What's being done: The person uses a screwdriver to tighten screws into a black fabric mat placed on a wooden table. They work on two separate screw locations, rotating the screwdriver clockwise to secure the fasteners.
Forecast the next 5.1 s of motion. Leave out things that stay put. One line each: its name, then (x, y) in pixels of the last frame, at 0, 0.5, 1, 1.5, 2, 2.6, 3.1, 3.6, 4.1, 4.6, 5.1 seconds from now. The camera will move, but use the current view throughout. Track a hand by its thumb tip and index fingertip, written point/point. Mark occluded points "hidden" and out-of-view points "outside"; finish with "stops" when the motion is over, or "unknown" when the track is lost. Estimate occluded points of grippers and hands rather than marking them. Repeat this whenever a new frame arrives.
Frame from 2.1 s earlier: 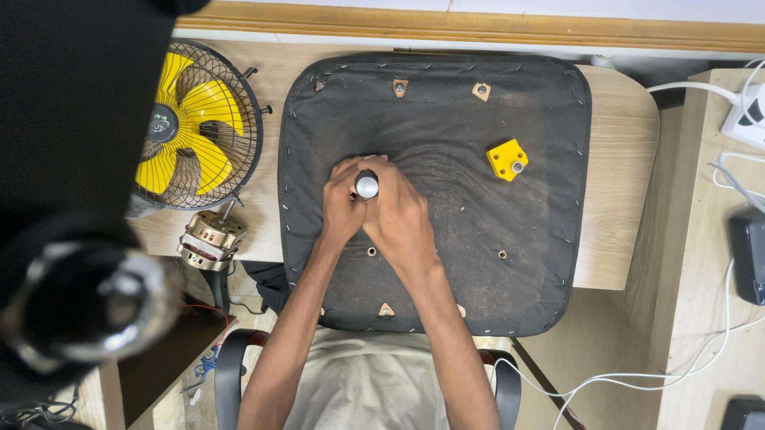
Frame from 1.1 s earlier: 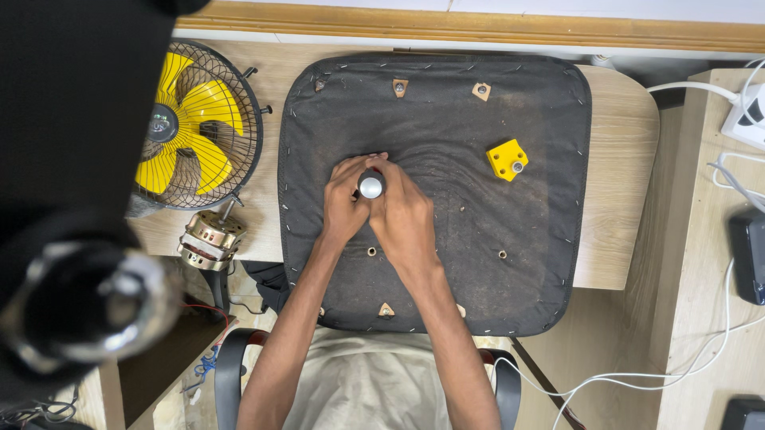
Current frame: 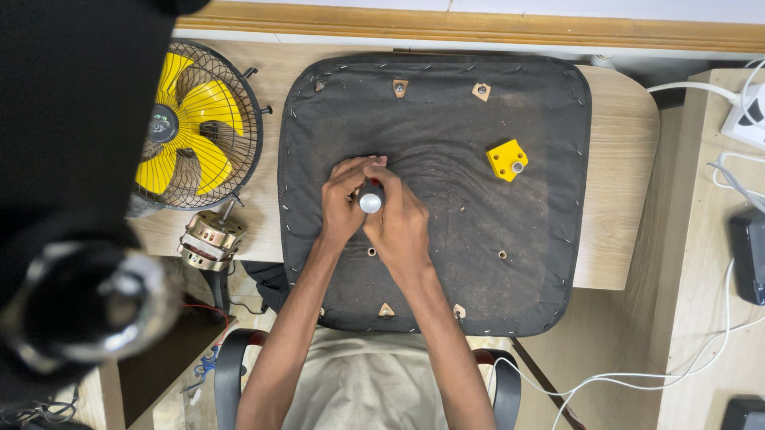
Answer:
red and black screwdriver: (371, 196) (418, 178) (461, 172) (448, 175) (448, 174) (446, 175) (447, 174) (447, 177) (438, 188) (436, 198) (539, 208)
black fabric seat mat: (434, 193) (434, 193) (434, 193) (434, 193) (434, 193) (434, 193) (434, 193) (434, 193) (427, 203) stops
left hand: (376, 179)/(383, 164) (359, 183)/(379, 156) (372, 189)/(378, 183) (394, 219)/(385, 198) (385, 211)/(380, 205) (380, 162)/(382, 146) (371, 169)/(380, 154) (382, 161)/(382, 149) (365, 173)/(372, 159) (357, 179)/(362, 165) (309, 159)/(267, 144)
right hand: (376, 191)/(375, 172) (396, 177)/(413, 161) (458, 171)/(475, 163) (441, 187)/(458, 176) (444, 184)/(459, 173) (448, 182)/(460, 171) (447, 181)/(460, 172) (448, 182)/(459, 173) (439, 195)/(451, 185) (443, 201)/(452, 196) (554, 182)/(550, 194)

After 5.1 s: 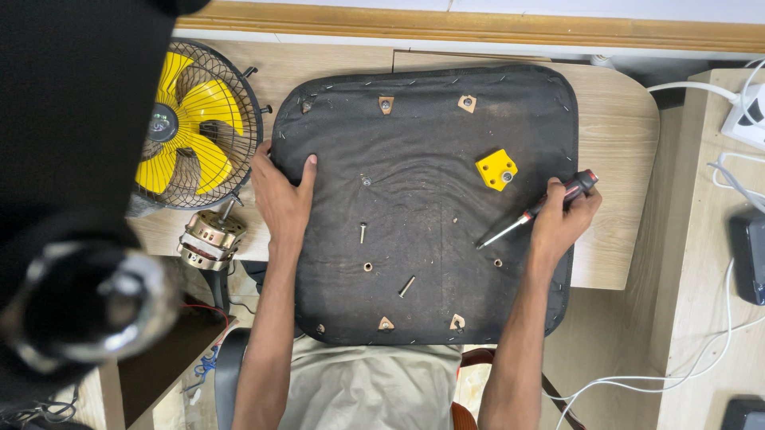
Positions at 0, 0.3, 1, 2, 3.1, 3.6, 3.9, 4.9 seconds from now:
red and black screwdriver: (540, 208) (535, 213) (534, 247) (406, 142) (388, 147) (394, 138) (411, 134) (404, 136)
black fabric seat mat: (424, 207) (425, 207) (418, 237) (419, 223) stops
left hand: (311, 159)/(269, 144) (301, 160)/(269, 159) (297, 190)/(269, 172) (382, 181)/(373, 149) stops
right hand: (555, 182)/(551, 194) (547, 182)/(552, 196) (538, 218)/(548, 233) (392, 146)/(415, 124) (388, 150)/(390, 117) (379, 137)/(400, 113) (381, 137)/(398, 116) (378, 140)/(394, 116)

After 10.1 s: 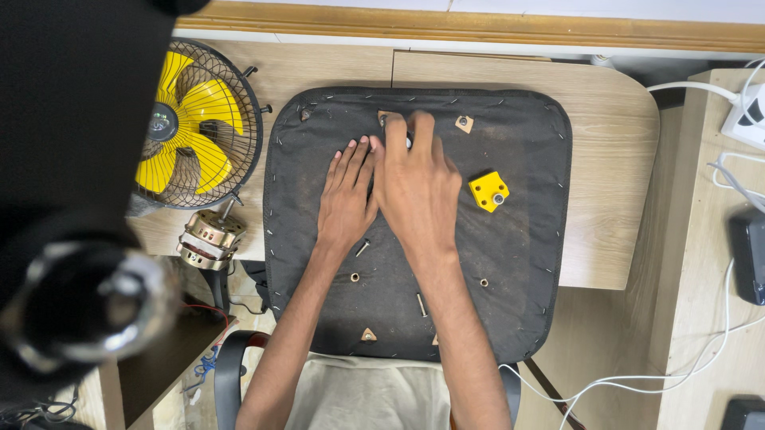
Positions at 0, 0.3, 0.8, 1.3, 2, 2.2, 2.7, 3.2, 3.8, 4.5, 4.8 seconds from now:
red and black screwdriver: (408, 141) (404, 144) (406, 141) (410, 140) (389, 143) (402, 145) (392, 142) (394, 137) (404, 144) stops

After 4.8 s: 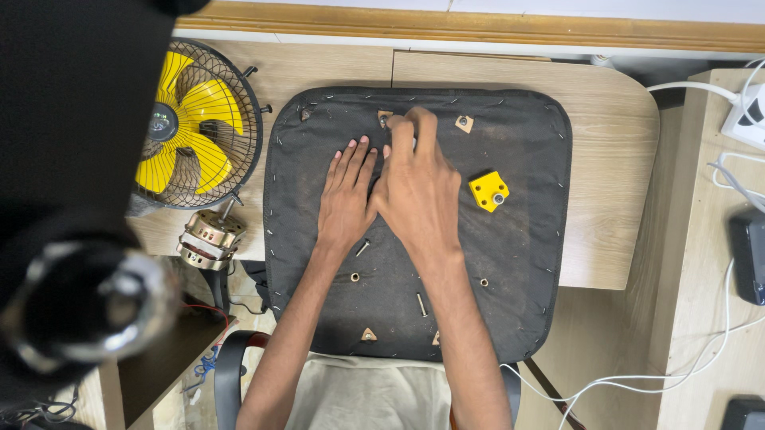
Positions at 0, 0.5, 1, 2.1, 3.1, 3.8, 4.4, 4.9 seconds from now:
red and black screwdriver: (408, 142) (407, 145) (396, 137) (388, 136) (395, 142) (388, 147) (390, 138) (391, 140)
right hand: (388, 147)/(397, 126) (383, 145)/(397, 132) (385, 138)/(406, 131) (378, 150)/(399, 142) (375, 139)/(400, 129) (368, 153)/(381, 137) (377, 149)/(394, 136) (381, 152)/(394, 133)

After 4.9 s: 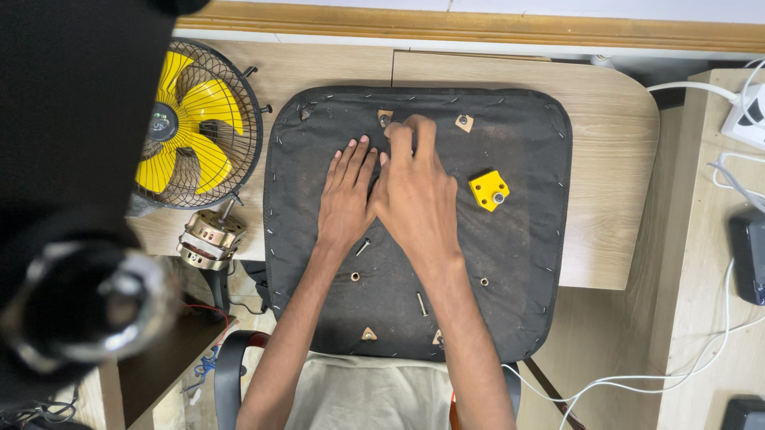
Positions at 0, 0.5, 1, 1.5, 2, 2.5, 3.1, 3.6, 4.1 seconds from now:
red and black screwdriver: (392, 140) (388, 135) (384, 150) (386, 138) (390, 145) (390, 147) (377, 152) (398, 146) (395, 140)
right hand: (382, 152)/(395, 133) (378, 153)/(396, 142) (370, 147)/(394, 145) (366, 140)/(393, 144) (375, 142)/(397, 133) (371, 153)/(376, 136) (379, 158)/(386, 134) (383, 152)/(386, 126) (388, 148)/(402, 129)

